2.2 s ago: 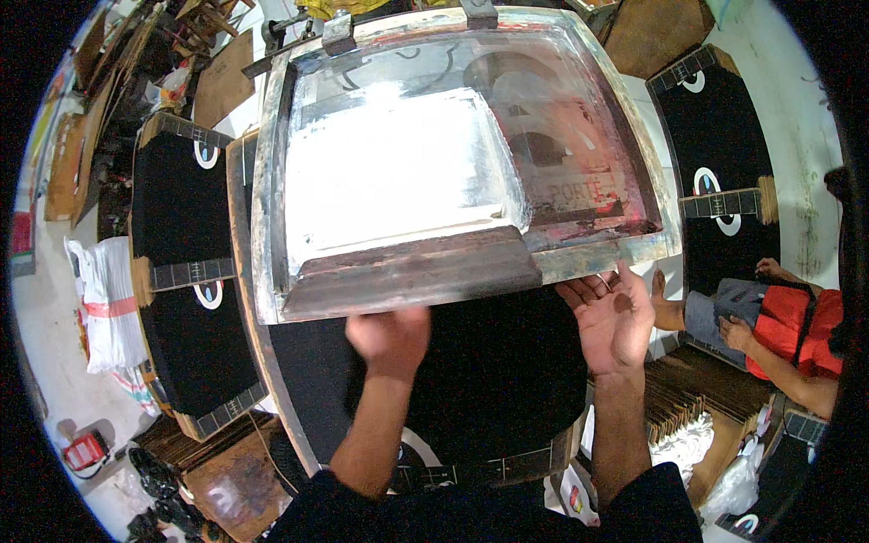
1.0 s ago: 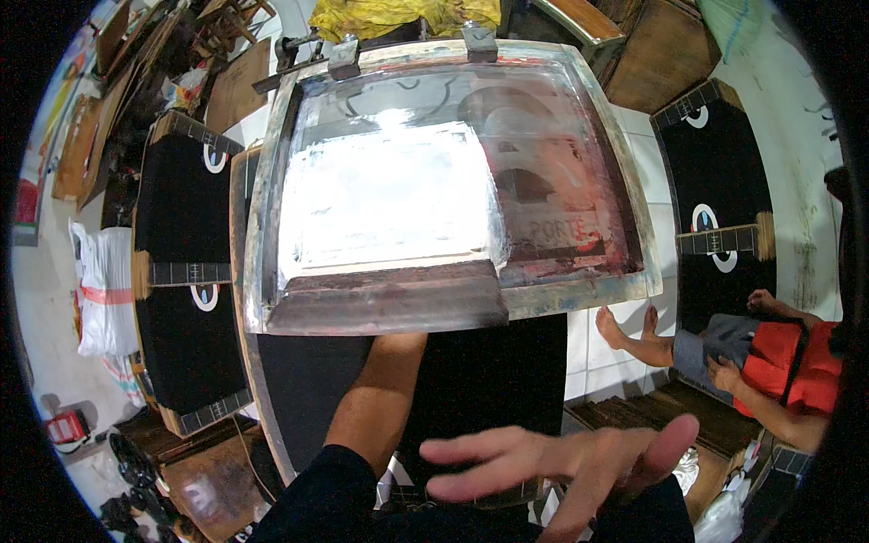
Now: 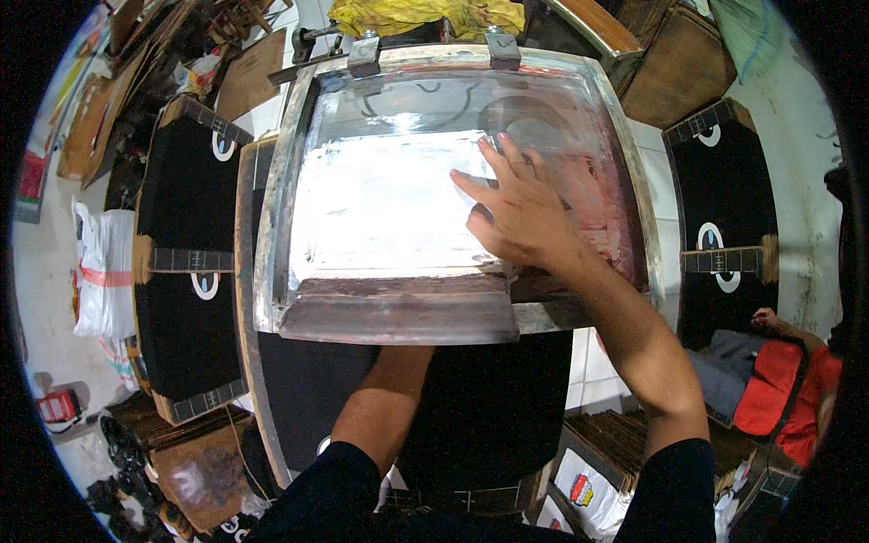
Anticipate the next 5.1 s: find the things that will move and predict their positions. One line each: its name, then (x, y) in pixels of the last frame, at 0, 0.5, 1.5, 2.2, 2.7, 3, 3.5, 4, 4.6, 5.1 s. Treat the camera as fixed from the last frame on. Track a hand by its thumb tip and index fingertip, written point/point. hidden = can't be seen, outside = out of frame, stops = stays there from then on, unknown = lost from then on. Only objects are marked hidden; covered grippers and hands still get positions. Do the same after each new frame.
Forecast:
wooden screen-printing frame: hidden hidden hidden (448, 178) (429, 177) (425, 180) (429, 179) (344, 177) outside outside
dark wooden squeegee: (399, 311) (399, 311) (399, 311) (399, 311) (405, 248) (407, 229) (410, 210) (346, 254) hidden hidden
board with black printed fabric: hidden hidden hidden hidden hidden hidden hidden hidden (309, 368) (311, 344)
right hand: (482, 212)/(462, 176) (477, 210)/(457, 174) (500, 201)/(486, 164) (427, 334)/(439, 295) (422, 260)/(417, 231) (422, 238)/(415, 208) (421, 223)/(413, 202) (343, 259)/(396, 215) unknown

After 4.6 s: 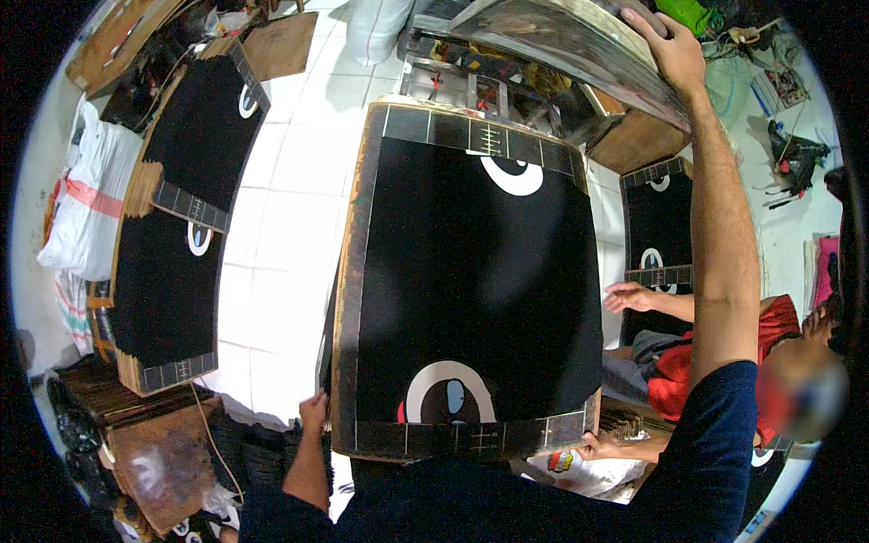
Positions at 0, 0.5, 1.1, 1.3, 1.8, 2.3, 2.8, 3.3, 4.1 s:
wooden screen-printing frame: (584, 48) (578, 55) (586, 55) (602, 72) (612, 82) (608, 74) (608, 80) (606, 91) (585, 80)
dark wooden squeegee: (641, 16) (644, 5) (618, 2) (612, 8) (614, 16) (622, 17) hidden hidden hidden
board with black printed fabric: (327, 333) (334, 307) (312, 243) (350, 283) (423, 272) (405, 252) (487, 273) (457, 298) (462, 293)
left hand: (322, 389)/(317, 387) (306, 415)/(304, 410) (271, 246)/(264, 252) (296, 347)/(295, 336) (541, 411)/(545, 403) (275, 338)/(269, 351) (324, 355)/(333, 373) (329, 394)/(315, 396) (340, 392)/(315, 390)
right hand: (630, 19)/(649, 20) (648, 14)/(662, 11) (621, 12)/(645, 4) (605, 19)/(632, 7) (599, 22)/(623, 8) (606, 22)/(635, 13) (621, 21)/(644, 27) (620, 14)/(641, 19) outside

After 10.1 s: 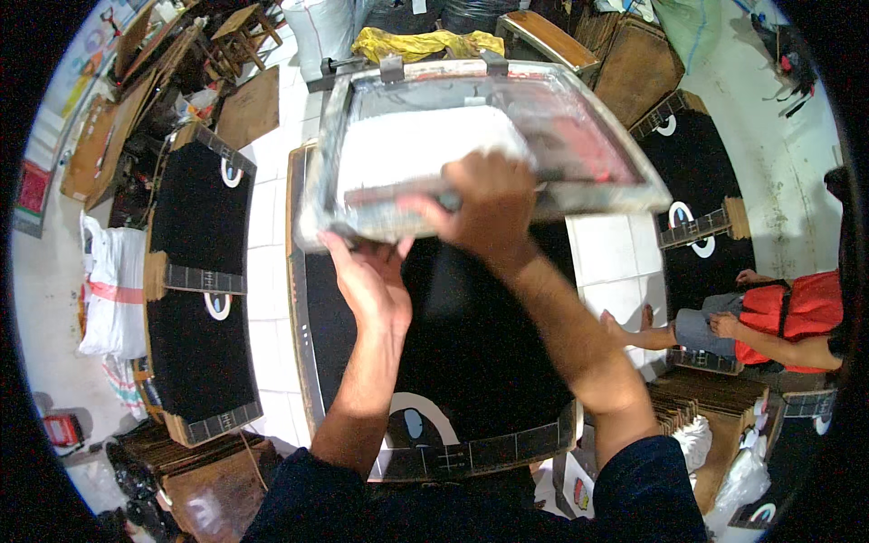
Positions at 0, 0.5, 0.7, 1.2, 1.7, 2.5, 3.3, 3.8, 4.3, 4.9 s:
wooden screen-printing frame: (475, 143) (470, 189) (438, 193) (367, 184) (438, 204) (469, 172) (472, 179) (449, 203) (364, 178) (434, 207)
dark wooden squeegee: (428, 201) (450, 252) stops
small bottle with purple cap: hidden hidden hidden hidden (585, 271) (592, 241) (620, 268) (630, 284) hidden hidden
left hand: (324, 239)/(352, 212) (335, 284)/(342, 272) (312, 281)/(317, 275) (284, 287)/(290, 281) (302, 300)/(309, 287) (339, 286)/(358, 283) (343, 286)/(357, 284) (310, 302)/(314, 288) (261, 285)/(265, 291) (299, 290)/(303, 279)
right hand: (408, 204)/(455, 182) (601, 292)/(603, 292) (537, 305)/(537, 305) (473, 292)/(476, 273) (574, 266)/(574, 254) (575, 238)/(574, 236) (597, 275)/(598, 260) (616, 287)/(617, 275) (483, 287)/(482, 275) (530, 291)/(530, 283)

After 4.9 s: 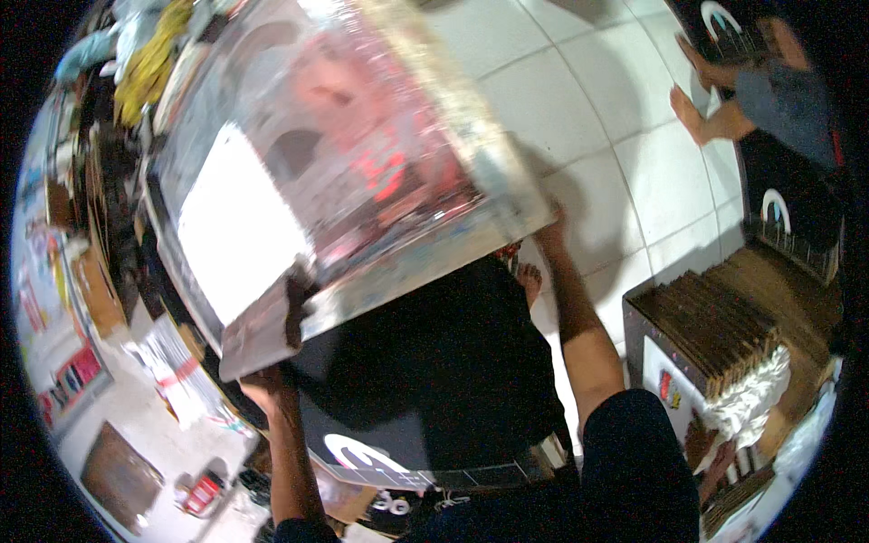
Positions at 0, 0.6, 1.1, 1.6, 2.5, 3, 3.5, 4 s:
wooden screen-printing frame: (319, 174) (194, 250) (196, 238) stops
dark wooden squeegee: (263, 331) (266, 308) (247, 243) (257, 262) (222, 154) (214, 196) (260, 264) (247, 259)
left hand: (236, 359)/(239, 338) (249, 347)/(276, 345) (288, 329)/(232, 322) (287, 329)/(234, 321) (296, 331)/(234, 324) (297, 331)/(236, 325) (294, 329)/(232, 325) (289, 329)/(233, 322)
right hand: (520, 204)/(520, 190) (275, 323)/(247, 299) (258, 253)/(233, 240) (264, 266)/(242, 262) (224, 177)/(208, 150) (207, 197)/(199, 189) (267, 270)/(250, 264) (247, 264)/(234, 256)

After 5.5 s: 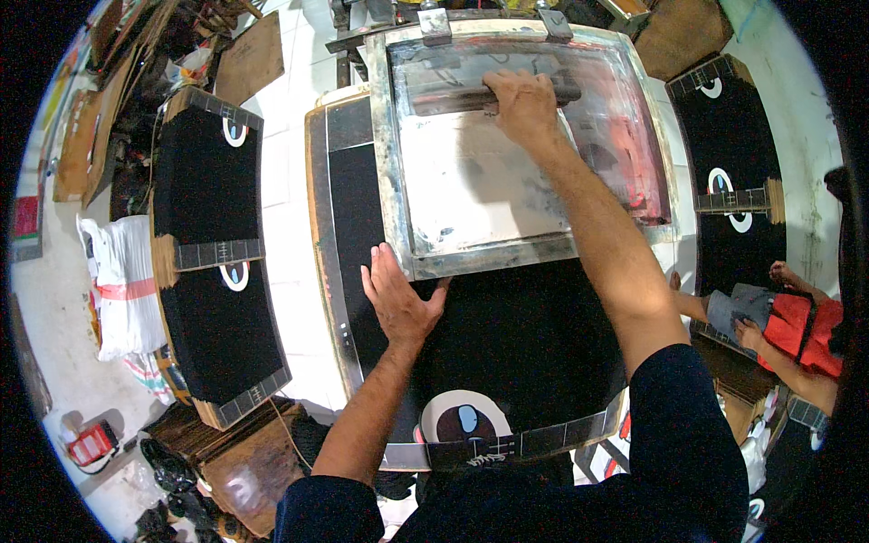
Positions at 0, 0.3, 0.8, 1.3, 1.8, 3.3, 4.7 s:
wooden screen-printing frame: (519, 147) (519, 147) (519, 147) (519, 147) (519, 147) (524, 148) (550, 92)
dark wooden squeegee: (494, 98) (514, 188) (512, 160) (517, 194) (505, 114) (525, 212) (550, 64)
left hand: (445, 278)/(385, 246) (443, 278)/(384, 245) (445, 279)/(386, 245) (441, 279)/(383, 245) (443, 280)/(384, 244) (445, 272)/(385, 247) (396, 182)/(238, 159)
right hand: (497, 90)/(488, 82) (516, 185)/(509, 175) (511, 159)/(506, 144) (523, 197)/(514, 181) (506, 117)/(499, 101) (535, 217)/(526, 192) (521, 105)/(600, 56)

